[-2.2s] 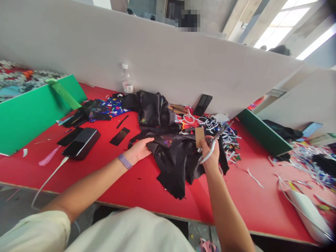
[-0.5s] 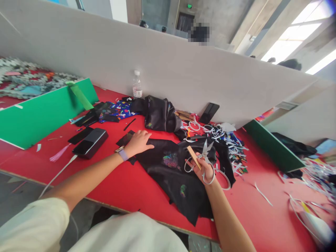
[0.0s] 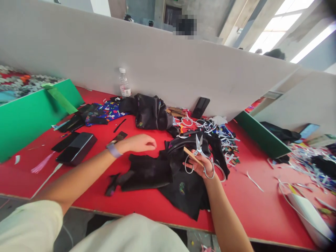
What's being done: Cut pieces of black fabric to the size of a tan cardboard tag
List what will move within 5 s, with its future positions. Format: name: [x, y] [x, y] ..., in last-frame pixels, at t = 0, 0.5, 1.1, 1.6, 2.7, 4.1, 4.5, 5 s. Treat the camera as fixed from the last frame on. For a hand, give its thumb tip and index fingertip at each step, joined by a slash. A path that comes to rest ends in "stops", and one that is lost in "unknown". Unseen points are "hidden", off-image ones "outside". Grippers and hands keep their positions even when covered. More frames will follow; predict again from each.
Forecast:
silver scissors with white handles: [200, 153] [201, 153] [198, 149] [201, 145] [206, 139] [186, 225] [183, 225] [182, 227]
tan cardboard tag: [193, 156] [194, 158] [190, 155] [191, 152] [193, 139] [191, 142] stops
black fabric with colorful floral print: [171, 176] [179, 178] [164, 166] [166, 162] [166, 163] [163, 163] stops
left hand: [154, 151]/[155, 153] [167, 170]/[163, 171] [156, 135]/[151, 137] [155, 134]/[153, 134] [152, 132]/[151, 125] [171, 190]/[168, 193] [171, 195]/[168, 198] [170, 196]/[167, 198]
right hand: [196, 157]/[194, 152] [198, 158]/[195, 154] [194, 154]/[193, 150] [195, 151]/[193, 147] [197, 136]/[199, 138] [189, 221]/[178, 243] [185, 221]/[174, 242] [183, 225]/[173, 246]

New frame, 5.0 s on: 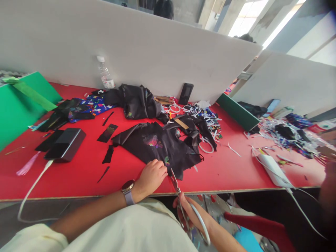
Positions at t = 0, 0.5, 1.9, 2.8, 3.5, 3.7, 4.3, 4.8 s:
silver scissors with white handles: [180, 193] [202, 167] [169, 150] [171, 148] [148, 129] [163, 128] [159, 131] [170, 130]
black fabric with colorful floral print: [156, 147] [157, 151] [144, 153] [143, 147] [141, 149] [143, 146] [145, 142] [144, 139]
left hand: [167, 173]/[164, 175] [150, 160]/[149, 164] [153, 140]/[152, 143] [153, 150]/[153, 146] [162, 182]/[166, 159] [147, 179]/[154, 153] [152, 165]/[149, 146] [149, 164]/[151, 147]
right hand: [180, 190]/[174, 209] [201, 174]/[201, 174] [165, 146]/[167, 157] [165, 147]/[171, 157] [151, 132]/[149, 127] [166, 131]/[166, 127] [159, 135]/[160, 132] [170, 131]/[172, 132]

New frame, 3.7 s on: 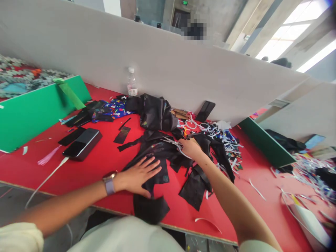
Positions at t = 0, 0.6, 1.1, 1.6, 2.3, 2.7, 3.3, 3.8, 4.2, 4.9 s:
silver scissors with white handles: [176, 143] [172, 147] [183, 148] [172, 140] [179, 143] [203, 147] [199, 150] [195, 152] [208, 168] [196, 151]
tan cardboard tag: [199, 152] [199, 152] [199, 152] [199, 152] [199, 152] [199, 152] [191, 155] [185, 157] [199, 172] [185, 157]
black fabric with colorful floral print: [152, 160] [156, 156] [155, 152] [154, 154] [160, 147] [168, 152] [168, 148] stops
left hand: [149, 199]/[162, 170] [158, 184]/[158, 160] [155, 182]/[160, 162] [156, 184]/[163, 166] [163, 163]/[166, 150] [161, 162]/[162, 149] [163, 155]/[164, 144] [167, 149]/[169, 141] [166, 147]/[167, 139] [166, 143]/[167, 137]
right hand: [178, 147]/[179, 143] [172, 152]/[173, 148] [183, 150]/[185, 151] [175, 143]/[175, 138] [181, 149]/[185, 145] [201, 151]/[204, 149] unknown

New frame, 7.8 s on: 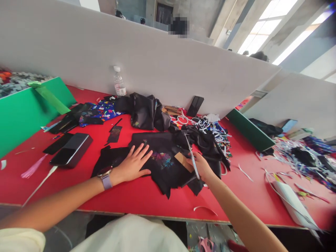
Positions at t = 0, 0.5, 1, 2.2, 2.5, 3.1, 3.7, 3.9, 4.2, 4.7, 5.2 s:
silver scissors with white handles: hidden [191, 154] [197, 155] [188, 167] [184, 167] [172, 159] [161, 169] [160, 170] [154, 181] [158, 177] [159, 174]
tan cardboard tag: hidden [184, 162] [186, 162] [164, 165] [165, 166] [164, 167] [155, 159] [155, 160] [154, 160] [164, 160] [166, 159]
black fabric with colorful floral print: [162, 161] [160, 160] [161, 161] [159, 154] stops
left hand: [149, 173]/[151, 154] [137, 169]/[134, 173] [149, 190]/[157, 173] [162, 161]/[163, 159] [162, 162]/[164, 162] [159, 163]/[161, 161] [159, 196]/[163, 186] [159, 197]/[164, 186] [157, 201]/[162, 188] stops

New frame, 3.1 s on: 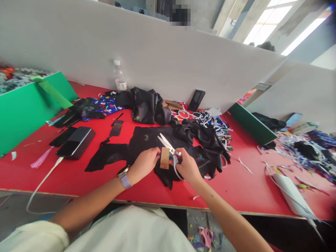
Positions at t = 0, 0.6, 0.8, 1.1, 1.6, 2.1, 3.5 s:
silver scissors with white handles: [173, 151] [162, 160] [161, 162] [155, 172] [159, 168] [159, 165] [167, 173]
tan cardboard tag: [165, 158] [156, 152] [156, 152] [155, 152] [164, 152] [166, 151] [168, 154]
left hand: [160, 155]/[162, 153] [160, 186]/[164, 176] [160, 186]/[164, 177] [158, 190]/[162, 179] stops
right hand: [174, 159]/[175, 153] [170, 165]/[165, 158] [171, 166]/[163, 158] [167, 172]/[156, 167] [171, 172]/[160, 163] [173, 170]/[160, 160] [176, 178]/[170, 173]

